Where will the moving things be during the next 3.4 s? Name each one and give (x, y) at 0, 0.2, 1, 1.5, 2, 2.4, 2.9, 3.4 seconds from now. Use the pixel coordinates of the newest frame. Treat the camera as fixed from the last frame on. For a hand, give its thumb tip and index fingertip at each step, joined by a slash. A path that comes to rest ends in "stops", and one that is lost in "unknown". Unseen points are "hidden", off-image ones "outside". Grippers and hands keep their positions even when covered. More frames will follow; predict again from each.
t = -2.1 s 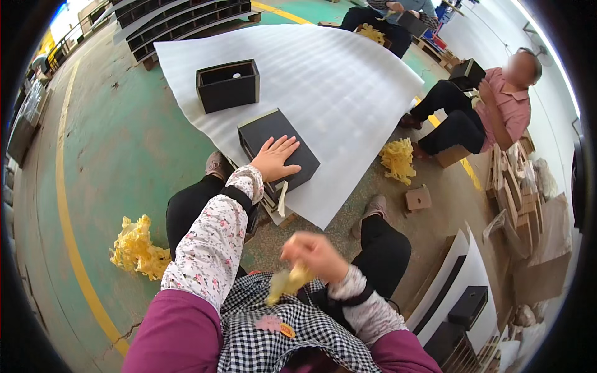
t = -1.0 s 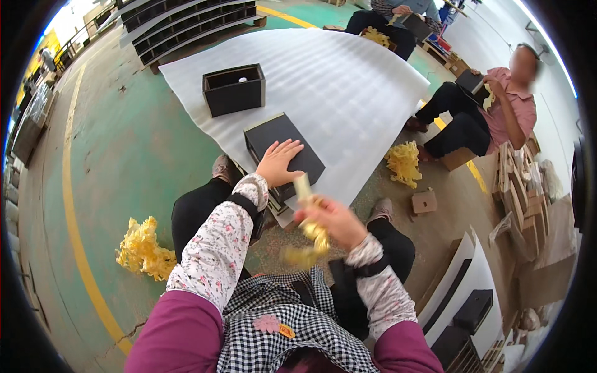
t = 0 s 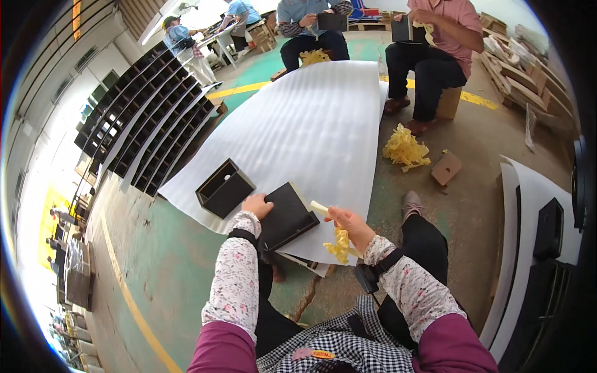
crumpled bunch of yellow masking tape: (340, 243) (342, 240) (335, 245) (333, 247) (332, 249) (333, 250) (348, 225) (327, 276)
left hand: (271, 202)/(265, 198) (325, 197)/(301, 181) (306, 241)/(304, 223) (311, 228)/(306, 224) (313, 227)/(307, 224) (311, 228)/(307, 224) (305, 240)/(295, 214) (308, 234)/(294, 210)
right hand: (331, 209)/(327, 222) (337, 204)/(330, 218) (336, 213)/(332, 219) (330, 220)/(327, 219) (332, 220)/(329, 222) (331, 220)/(325, 223) (310, 227)/(310, 223) (316, 255)/(313, 253)

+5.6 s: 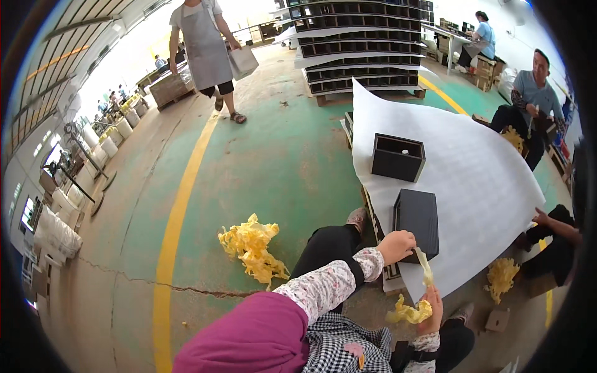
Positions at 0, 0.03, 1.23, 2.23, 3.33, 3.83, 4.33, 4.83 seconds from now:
crumpled bunch of yellow masking tape: (412, 310) (411, 309) (404, 308) (426, 261) (418, 264) (415, 275) (426, 292) (449, 278)
left hand: (410, 254)/(413, 248) (410, 253)/(412, 248) (414, 252)/(413, 248) (406, 254)/(408, 241) (405, 252)/(407, 243) (414, 246)/(418, 248) (421, 267)/(424, 267) (423, 265)/(426, 262)
right hand: (433, 288)/(429, 284) (432, 287)/(428, 284) (421, 286)/(417, 285) (436, 244)/(440, 239) (430, 243)/(427, 243) (437, 257)/(432, 257) (445, 262)/(442, 253) (484, 275)/(485, 265)

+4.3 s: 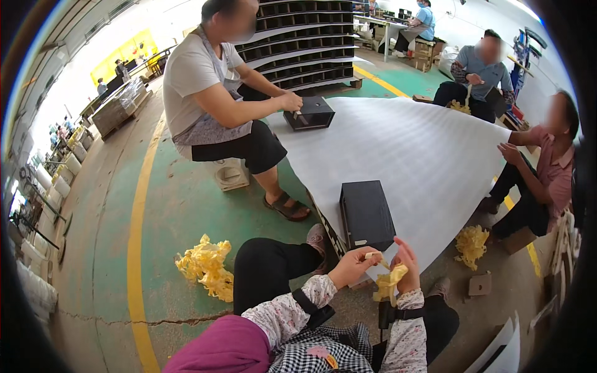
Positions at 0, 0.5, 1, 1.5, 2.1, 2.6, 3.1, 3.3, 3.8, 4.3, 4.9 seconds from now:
crumpled bunch of yellow masking tape: (389, 282) (411, 263) (364, 295) (379, 287) (413, 256) (377, 280) (376, 290) (370, 289) (397, 273) (351, 252) (205, 250)
left hand: (377, 260)/(380, 258) (377, 259)/(378, 255) (375, 281)/(376, 270) (362, 242)/(348, 215) (373, 257)/(361, 239) (374, 258)/(362, 238) (372, 257)/(361, 237) (372, 257)/(360, 237) (375, 275)/(375, 238) (353, 261)/(357, 241) (205, 254)/(193, 238)
right hand: (402, 249)/(397, 240) (449, 250)/(447, 240) (381, 259)/(367, 266) (413, 247)/(406, 252) (380, 240)/(383, 240) (377, 255)/(378, 250) (377, 258)/(378, 251) (374, 265)/(373, 264) (439, 256)/(431, 251) (385, 262)/(380, 254) (391, 260)/(384, 259)

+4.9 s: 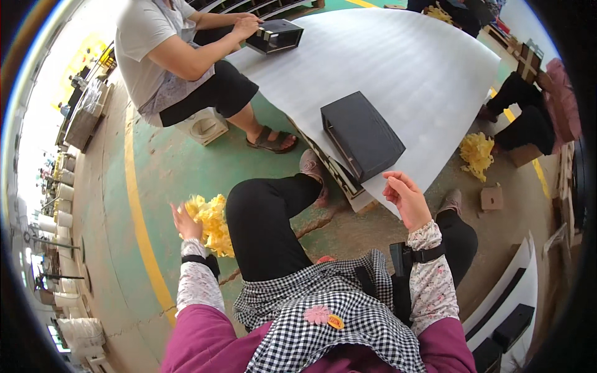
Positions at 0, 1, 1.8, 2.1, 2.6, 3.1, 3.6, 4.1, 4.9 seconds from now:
black wood-grain speaker box: (362, 136) (358, 145) (342, 154) (338, 154) (346, 157) (358, 154) (366, 166) (455, 163) (505, 263)
left hand: (200, 217)/(185, 204) (321, 135)/(323, 133) (262, 125)/(284, 113) (251, 129)/(269, 113) (276, 124)/(298, 131) (313, 132)/(328, 133) (333, 140)/(342, 146) (370, 171)/(362, 158) (375, 194)/(370, 172)
right hand: (394, 178)/(386, 177) (368, 158)/(367, 160) (352, 203)/(350, 178) (354, 205)/(349, 179) (360, 195)/(358, 182) (415, 158)/(385, 164) (407, 167)/(393, 162) (488, 195)/(479, 176) (509, 283)/(509, 278)

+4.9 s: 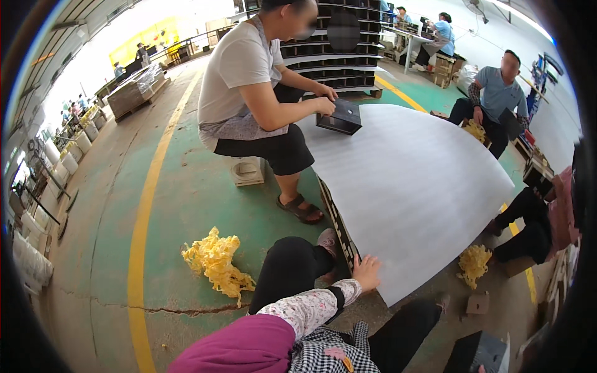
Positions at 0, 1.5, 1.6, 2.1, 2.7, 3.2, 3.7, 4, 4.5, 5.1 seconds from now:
black wood-grain speaker box: (478, 355) outside outside hidden hidden hidden hidden hidden hidden hidden
large white foam sheet: (408, 182) (408, 182) (408, 182) (408, 182) (408, 182) (408, 182) (402, 182) (397, 178) (393, 185) (387, 193)
left hand: (377, 282)/(379, 263) (367, 269)/(375, 249) (366, 270)/(375, 251) (362, 268)/(373, 250) (357, 270)/(369, 252) (357, 288)/(377, 262) (366, 233)/(366, 235) (363, 236)/(365, 240) (357, 243)/(360, 246) (351, 241)/(354, 244)
right hand: (478, 371)/(480, 368) outside outside unknown

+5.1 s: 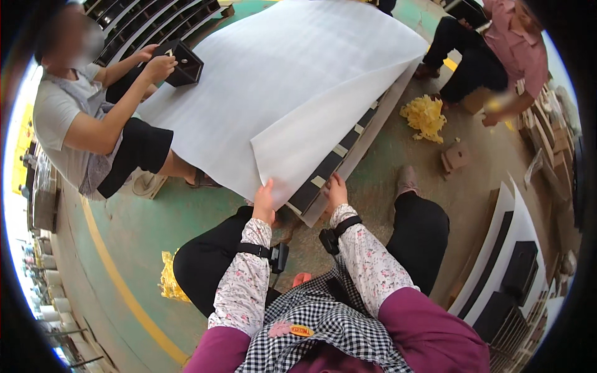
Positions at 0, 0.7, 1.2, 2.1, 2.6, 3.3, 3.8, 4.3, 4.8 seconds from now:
large white foam sheet: (285, 98) (283, 96) (282, 88) (270, 90) (275, 95) (282, 92) (292, 85) (309, 72) (304, 60)
black speaker box with taped brown panel: (312, 188) (312, 187) (314, 190) (313, 192) (311, 188) (330, 195) (328, 196) (331, 198) (325, 197)
left hand: (269, 179)/(276, 179) (267, 180)/(275, 179) (276, 177)/(286, 177) (293, 188)/(282, 185) (280, 194)/(280, 181) (246, 160)/(251, 158) (264, 168)/(264, 167) (280, 178)/(279, 182) (249, 178)/(258, 190)
right hand: (331, 176)/(333, 172) (329, 151)/(345, 152) (339, 153)/(354, 151) (347, 160)/(343, 164) (344, 168)/(340, 170) (369, 194)/(361, 195) (368, 196)/(350, 199) (365, 196)/(346, 200) (365, 193)/(370, 195)

